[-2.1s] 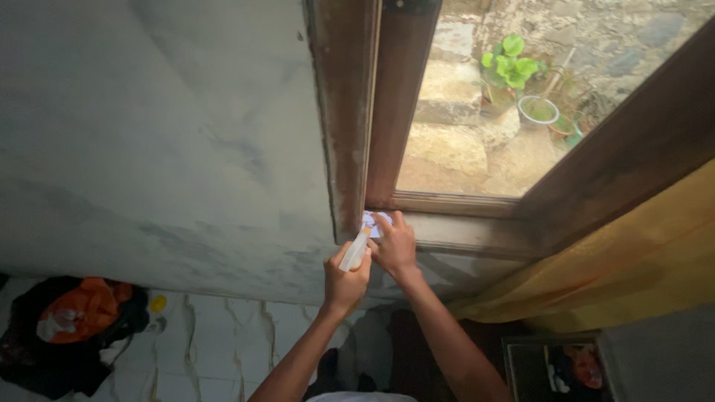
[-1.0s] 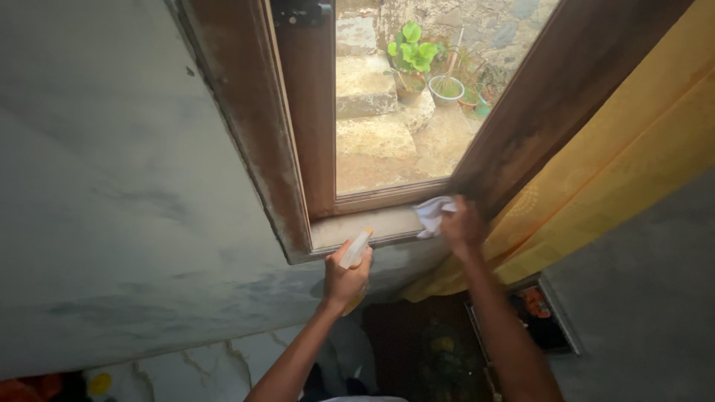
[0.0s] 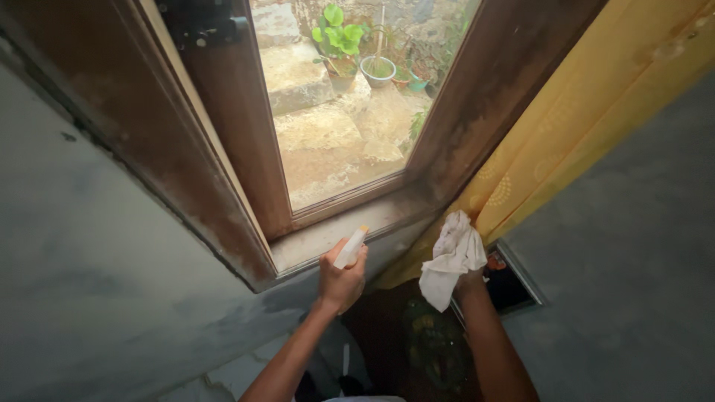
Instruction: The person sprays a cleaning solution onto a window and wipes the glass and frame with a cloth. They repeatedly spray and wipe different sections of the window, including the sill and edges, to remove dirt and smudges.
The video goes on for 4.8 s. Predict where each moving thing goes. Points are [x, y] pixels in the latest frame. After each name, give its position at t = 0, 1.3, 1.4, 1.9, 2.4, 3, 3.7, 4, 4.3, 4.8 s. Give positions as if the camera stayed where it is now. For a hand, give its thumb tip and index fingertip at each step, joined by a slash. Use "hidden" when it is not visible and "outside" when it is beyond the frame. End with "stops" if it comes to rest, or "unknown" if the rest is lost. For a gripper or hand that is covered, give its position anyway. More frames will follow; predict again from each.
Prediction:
clear spray bottle: [349, 259] [384, 225] [385, 222] [380, 220] [385, 219] [407, 200] [421, 188] [429, 174] [431, 159] [421, 150]
white cloth: [451, 257] [438, 173] [451, 154] [457, 132] [487, 143] [476, 156] [503, 114] [589, 5] outside outside
left hand: [365, 246]/[363, 241] [401, 217]/[400, 218] [404, 211]/[402, 210] [400, 209]/[397, 209] [404, 208]/[402, 209] [430, 187]/[425, 183] [444, 177]/[438, 179] [456, 163]/[448, 167] [460, 133]/[455, 129] [451, 120]/[446, 112]
right hand: [447, 233]/[451, 221] [444, 173]/[456, 150] [461, 155]/[471, 132] [466, 143]/[481, 107] [495, 148]/[513, 111] [483, 165]/[495, 136] [514, 124]/[534, 82] [594, 12]/outside outside outside

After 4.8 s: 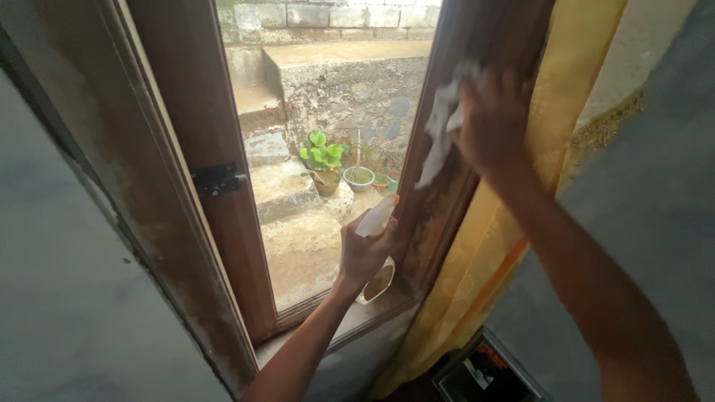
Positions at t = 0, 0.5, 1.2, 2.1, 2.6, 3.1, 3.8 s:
clear spray bottle: [377, 243] [376, 254] [332, 217] [335, 192] [296, 276] [290, 281] [270, 326]
white cloth: [449, 114] [421, 208] [444, 95] [443, 110] [338, 91] [323, 77] [341, 56]
left hand: [395, 220]/[392, 213] [395, 231]/[391, 217] [350, 179]/[341, 147] [361, 149]/[345, 128] [323, 230]/[310, 199] [314, 242]/[302, 212] [294, 278]/[285, 241]
right hand: [450, 134]/[463, 88] [425, 218]/[424, 175] [459, 91]/[472, 48] [443, 98]/[469, 59] [331, 74]/[349, 38] [318, 64]/[330, 26] [331, 19]/outside

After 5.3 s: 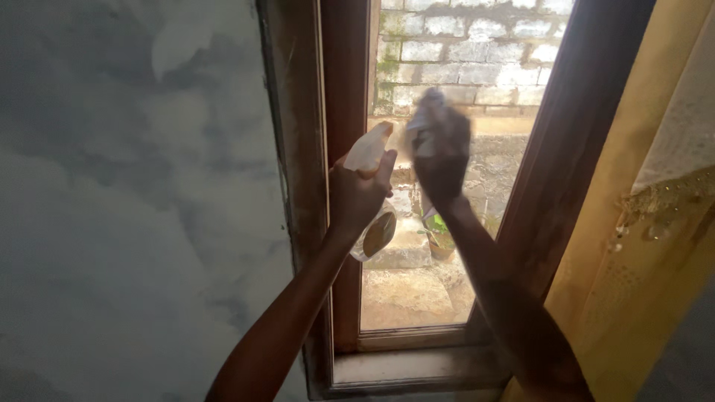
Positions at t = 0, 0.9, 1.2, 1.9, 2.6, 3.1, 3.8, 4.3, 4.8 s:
clear spray bottle: [371, 192] [403, 155] [375, 153] [374, 158] [404, 149] [359, 162] [393, 167] [409, 102] [378, 130]
white cloth: [423, 128] [508, 122] [463, 112] [425, 117] [515, 101] [404, 76] [507, 74] [527, 114] [512, 96]
left hand: [395, 152]/[387, 132] [434, 112]/[435, 81] [407, 113]/[403, 90] [404, 112]/[397, 127] [439, 103]/[426, 111] [391, 126]/[368, 97] [433, 134]/[406, 92] [451, 45]/[436, 55] [422, 79]/[413, 88]
right hand: [417, 120]/[429, 97] [526, 102]/[546, 76] [471, 88]/[484, 61] [418, 85]/[427, 67] [530, 70]/[537, 48] [393, 55]/[395, 34] [530, 40]/[543, 19] [544, 81]/[556, 60] [527, 68]/[539, 53]

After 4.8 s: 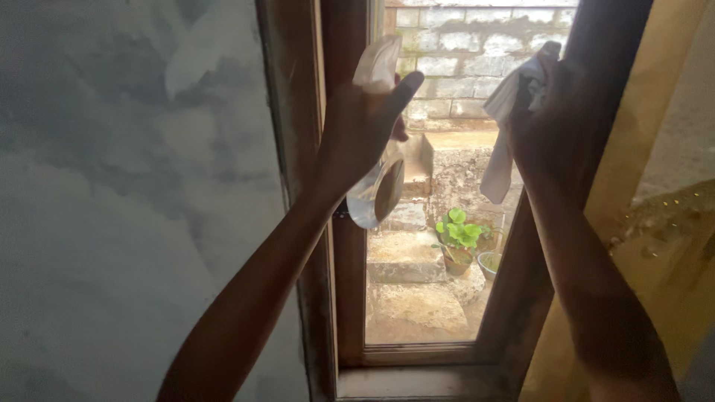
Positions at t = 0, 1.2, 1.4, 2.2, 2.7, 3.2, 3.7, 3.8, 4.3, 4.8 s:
clear spray bottle: [378, 140] [370, 195] [374, 196] [355, 190] [392, 175] [379, 168] [369, 172] [371, 172] [392, 166] [415, 119]
white cloth: [516, 109] [469, 81] [521, 83] [394, 62] [480, 50] [537, 37] [408, 21] [394, 22] [484, 41] [559, 57]
left hand: [419, 91]/[413, 100] [402, 153]/[390, 148] [404, 157]/[393, 148] [389, 150]/[378, 134] [428, 137]/[408, 130] [415, 130]/[398, 122] [402, 135]/[379, 120] [403, 135]/[381, 116] [427, 130]/[412, 121] [452, 76]/[440, 22]
right hand: [530, 82]/[542, 67] [495, 45]/[499, 27] [536, 45]/[541, 26] [400, 32]/[382, 8] [499, 2]/outside outside outside [408, 1]/outside outside [585, 13]/outside

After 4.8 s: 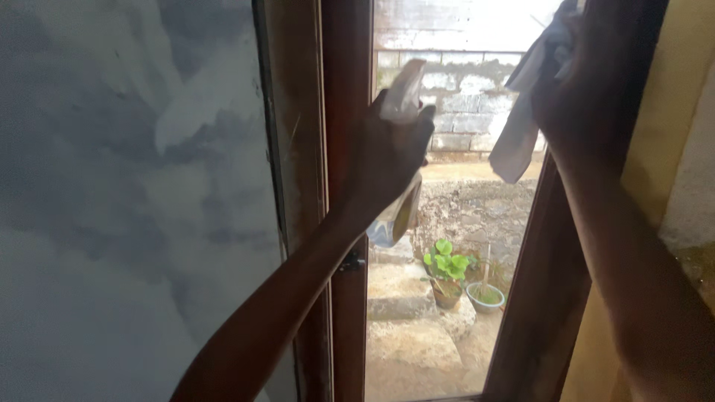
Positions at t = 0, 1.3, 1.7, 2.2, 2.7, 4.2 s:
clear spray bottle: [398, 159] [382, 150] [374, 146] [398, 116] [370, 110] [365, 112]
white cloth: [533, 89] [495, 82] [420, 125] [505, 61] [474, 29] [466, 6]
left hand: [434, 115]/[418, 62] [427, 97]/[412, 99] [410, 89]/[405, 107] [429, 62]/[416, 54] [411, 53]/[400, 68] [399, 52]/[388, 57]
right hand: [554, 49]/[560, 34] [482, 51]/[489, 36] [377, 91]/[386, 67] [521, 7]/outside outside outside

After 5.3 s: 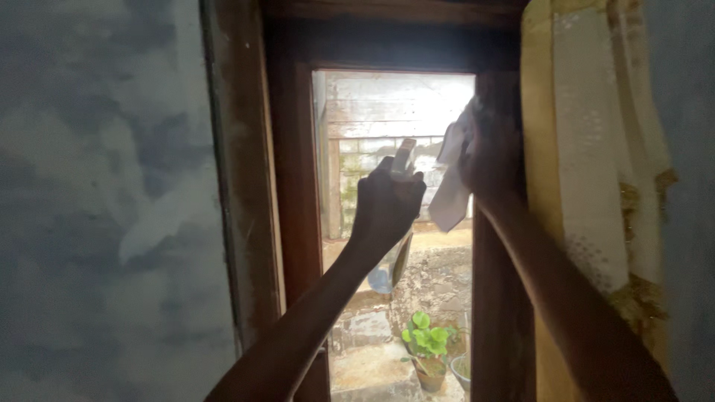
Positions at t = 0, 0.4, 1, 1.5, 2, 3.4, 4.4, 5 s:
clear spray bottle: [394, 218] [426, 184] [427, 180] [398, 208] [369, 226] [329, 282] [354, 232] [404, 233]
white cloth: [456, 162] [462, 196] [463, 198] [463, 184] [426, 136] [378, 296] [389, 134] [462, 139]
left hand: [421, 176]/[404, 167] [452, 145]/[442, 120] [453, 139]/[443, 143] [430, 167]/[418, 169] [399, 184]/[380, 183] [347, 244]/[336, 237] [380, 194]/[366, 186] [430, 198]/[416, 189]
right hand: [472, 135]/[471, 102] [480, 171]/[477, 140] [476, 175]/[477, 145] [474, 159]/[476, 129] [423, 113]/[429, 90] [335, 284]/[337, 262] [395, 107]/[389, 79] [479, 114]/[477, 87]

